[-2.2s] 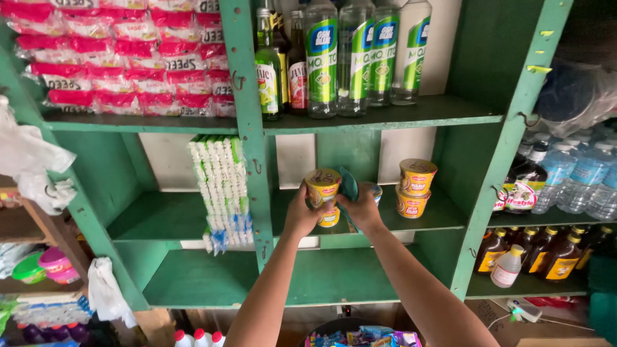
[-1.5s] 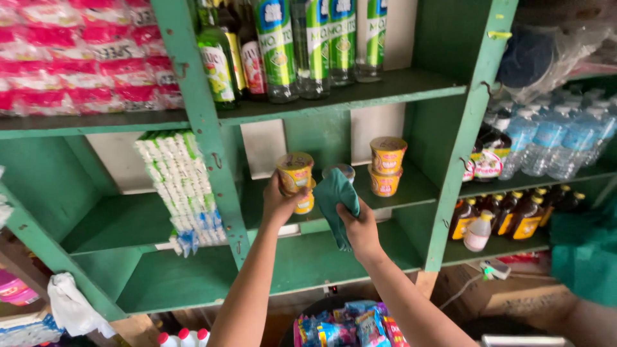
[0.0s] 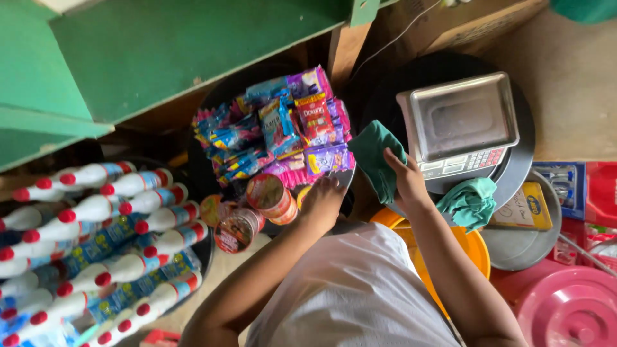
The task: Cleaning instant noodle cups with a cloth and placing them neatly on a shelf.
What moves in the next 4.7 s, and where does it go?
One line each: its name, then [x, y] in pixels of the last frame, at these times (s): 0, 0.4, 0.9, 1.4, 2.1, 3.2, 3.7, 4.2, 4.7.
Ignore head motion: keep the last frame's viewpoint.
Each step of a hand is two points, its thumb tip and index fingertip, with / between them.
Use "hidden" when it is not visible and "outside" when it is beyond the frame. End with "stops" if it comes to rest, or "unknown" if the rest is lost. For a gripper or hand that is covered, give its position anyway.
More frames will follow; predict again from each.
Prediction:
green cleaning cloth: [376, 157] [363, 152] [336, 147] [244, 190] [221, 167] [239, 171] [248, 156] [240, 188] [241, 176]
yellow spicy bulalo noodle cup: [305, 196] [324, 195] [308, 163] [244, 173] [228, 172] [231, 164] [232, 164] [213, 153] [224, 159]
left hand: [335, 208]/[340, 189] [323, 200]/[330, 183] [294, 170]/[274, 133] [247, 180]/[241, 149] [198, 173]/[237, 150] [179, 171]/[240, 143] [182, 167]/[241, 154] [171, 169]/[226, 144] [194, 168]/[238, 147]
right hand: [388, 151]/[378, 149] [374, 145]/[365, 145] [341, 147]/[328, 148] [249, 226]/[248, 179] [230, 198]/[230, 153] [239, 198]/[242, 152] [258, 196]/[254, 160] [256, 236]/[234, 196] [261, 216]/[240, 173]

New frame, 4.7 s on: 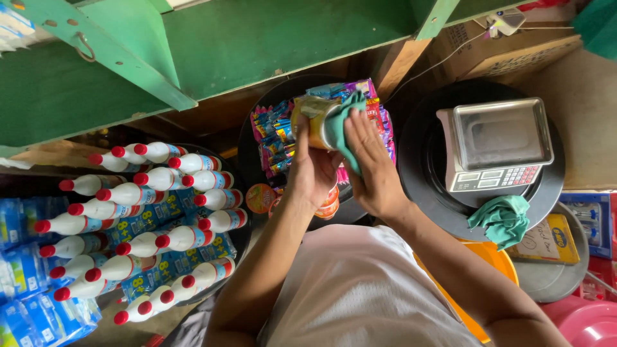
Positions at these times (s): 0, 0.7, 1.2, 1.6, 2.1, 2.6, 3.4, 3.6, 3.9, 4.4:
green cleaning cloth: [343, 125] [320, 150] [349, 130] [329, 137] [329, 133] [330, 131] [378, 157] [374, 161] [374, 169] [367, 176]
yellow spicy bulalo noodle cup: [315, 121] [311, 122] [335, 150] [320, 153] [326, 157] [325, 154] [337, 148] [333, 145] [337, 142] [328, 147]
left hand: [297, 120]/[329, 113] [285, 126]/[325, 120] [353, 176]/[322, 127] [346, 167]/[311, 125] [349, 168]/[324, 123] [347, 167]/[328, 126] [333, 146]/[324, 126] [329, 147]/[318, 128] [344, 164]/[313, 111] [348, 164]/[304, 134]
right hand: [349, 166]/[348, 119] [326, 189]/[320, 148] [351, 148]/[342, 115] [339, 171]/[328, 130] [339, 165]/[333, 119] [335, 161]/[329, 119] [397, 130]/[378, 129] [386, 135]/[371, 132] [361, 152]/[359, 139] [357, 161]/[353, 146]

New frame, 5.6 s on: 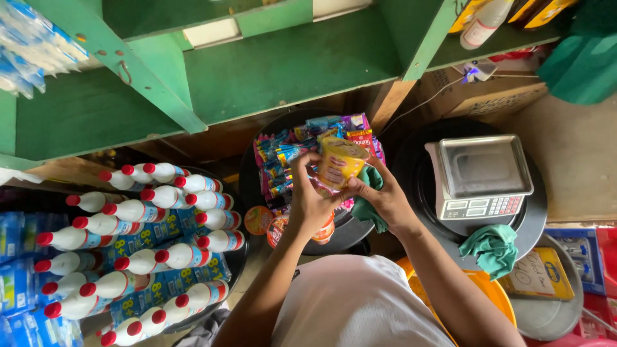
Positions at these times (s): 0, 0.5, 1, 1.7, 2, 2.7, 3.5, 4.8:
green cleaning cloth: [368, 198] [394, 154] [404, 12] outside outside outside outside outside
yellow spicy bulalo noodle cup: [340, 163] [359, 120] outside outside outside outside outside outside
left hand: [355, 190]/[315, 156] [357, 156]/[340, 112] outside outside outside outside outside outside
right hand: [354, 181]/[358, 160] [370, 146]/[367, 111] outside outside outside outside outside outside

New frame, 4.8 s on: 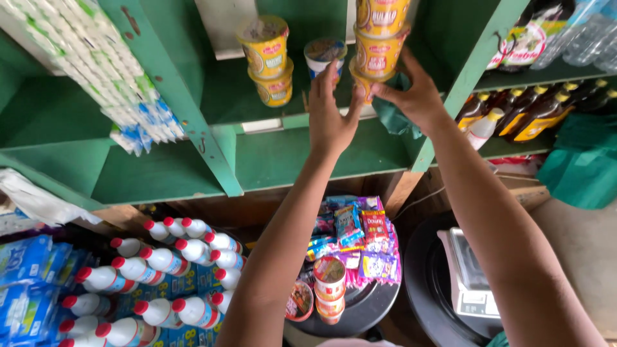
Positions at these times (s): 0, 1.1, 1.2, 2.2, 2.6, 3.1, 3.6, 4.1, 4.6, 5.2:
green cleaning cloth: [393, 109] [394, 117] [391, 118] [282, 128] [281, 126] [278, 125] [276, 123] [269, 109] [254, 85] [244, 77]
yellow noodle cup with green label: [265, 46] [291, 28] [293, 28] stops
yellow noodle cup with green label: [274, 87] [298, 64] stops
yellow spicy bulalo noodle cup: [369, 85] [371, 91] [365, 94] [253, 110] [251, 108] [250, 106] [245, 105] [244, 90] [227, 61] [218, 52]
yellow spicy bulalo noodle cup: [378, 53] [379, 58] [375, 60] [247, 74] [244, 71] [247, 75] [244, 72] [239, 57] [223, 31] [214, 23]
yellow bulalo noodle cup: [382, 15] [387, 2] [383, 4] [231, 26] [231, 23] [229, 21] [231, 16] [227, 5] outside outside
left hand: [362, 92]/[333, 61] [313, 72]/[265, 32] [312, 78]/[260, 43] [267, 64]/[208, 22] [265, 67]/[213, 21] [247, 48]/[216, 23] [248, 46]/[221, 21] [227, 72]/[201, 62] [260, 96]/[229, 81] [268, 108]/[228, 86]
right hand: [372, 87]/[399, 39] [375, 94]/[389, 60] [370, 95]/[386, 61] [256, 115]/[261, 77] [255, 110]/[265, 77] [251, 110]/[262, 66] [248, 109]/[261, 66] [242, 97]/[255, 55] [231, 68]/[242, 30] [223, 59]/[234, 21]

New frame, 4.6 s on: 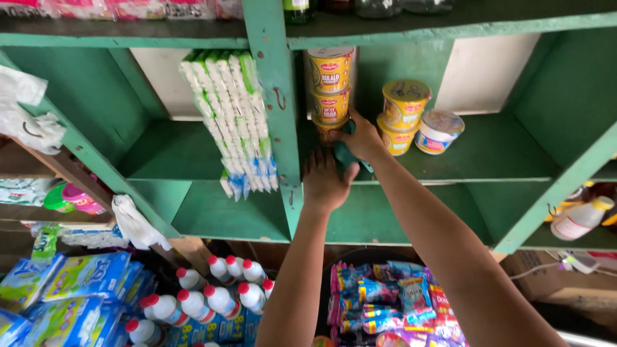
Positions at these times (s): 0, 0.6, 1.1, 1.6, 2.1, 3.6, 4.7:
green cleaning cloth: [347, 152] [336, 143] [343, 149] [461, 269] outside outside outside
yellow noodle cup with green label: [404, 104] [404, 104] [404, 104] [404, 104] [404, 104] [405, 129] hidden
yellow spicy bulalo noodle cup: [330, 131] [319, 121] [320, 119] [325, 125] [325, 125] [325, 125] hidden
yellow spicy bulalo noodle cup: [330, 106] [320, 97] [321, 93] [322, 110] [322, 110] hidden hidden
left hand: [355, 165]/[326, 147] [360, 176]/[323, 152] [360, 174]/[326, 150] [357, 178]/[323, 153] [393, 169]/[355, 142] [411, 132]/[393, 104] unknown
right hand: [330, 136]/[345, 105] [321, 127]/[336, 96] [326, 133]/[344, 106] [472, 256]/[474, 231] outside outside outside

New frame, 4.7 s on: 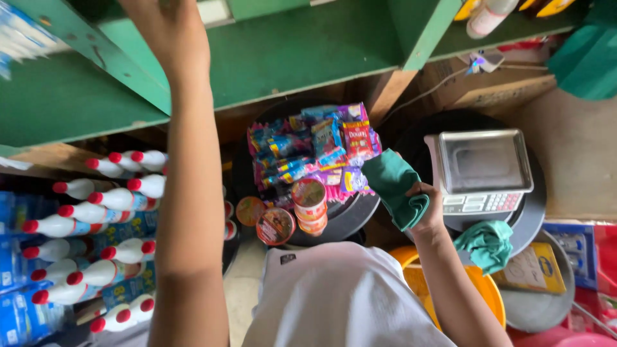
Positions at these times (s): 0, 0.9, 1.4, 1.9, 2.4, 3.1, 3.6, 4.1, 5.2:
green cleaning cloth: [395, 187] [377, 177] [370, 168] [346, 160] [321, 156] [302, 161] [300, 166] [336, 159] [324, 146]
red and white noodle cup: [309, 198] [331, 174] [345, 159] [334, 161] [314, 165] [295, 163] [305, 158] [317, 152] [319, 171]
right hand: [411, 191]/[397, 175] [389, 172]/[371, 162] [374, 166]/[359, 132] [353, 163]/[352, 130] [326, 158]/[327, 129] [303, 179]/[301, 148] [313, 174]/[312, 142] [340, 168]/[343, 136] [350, 157]/[342, 131]

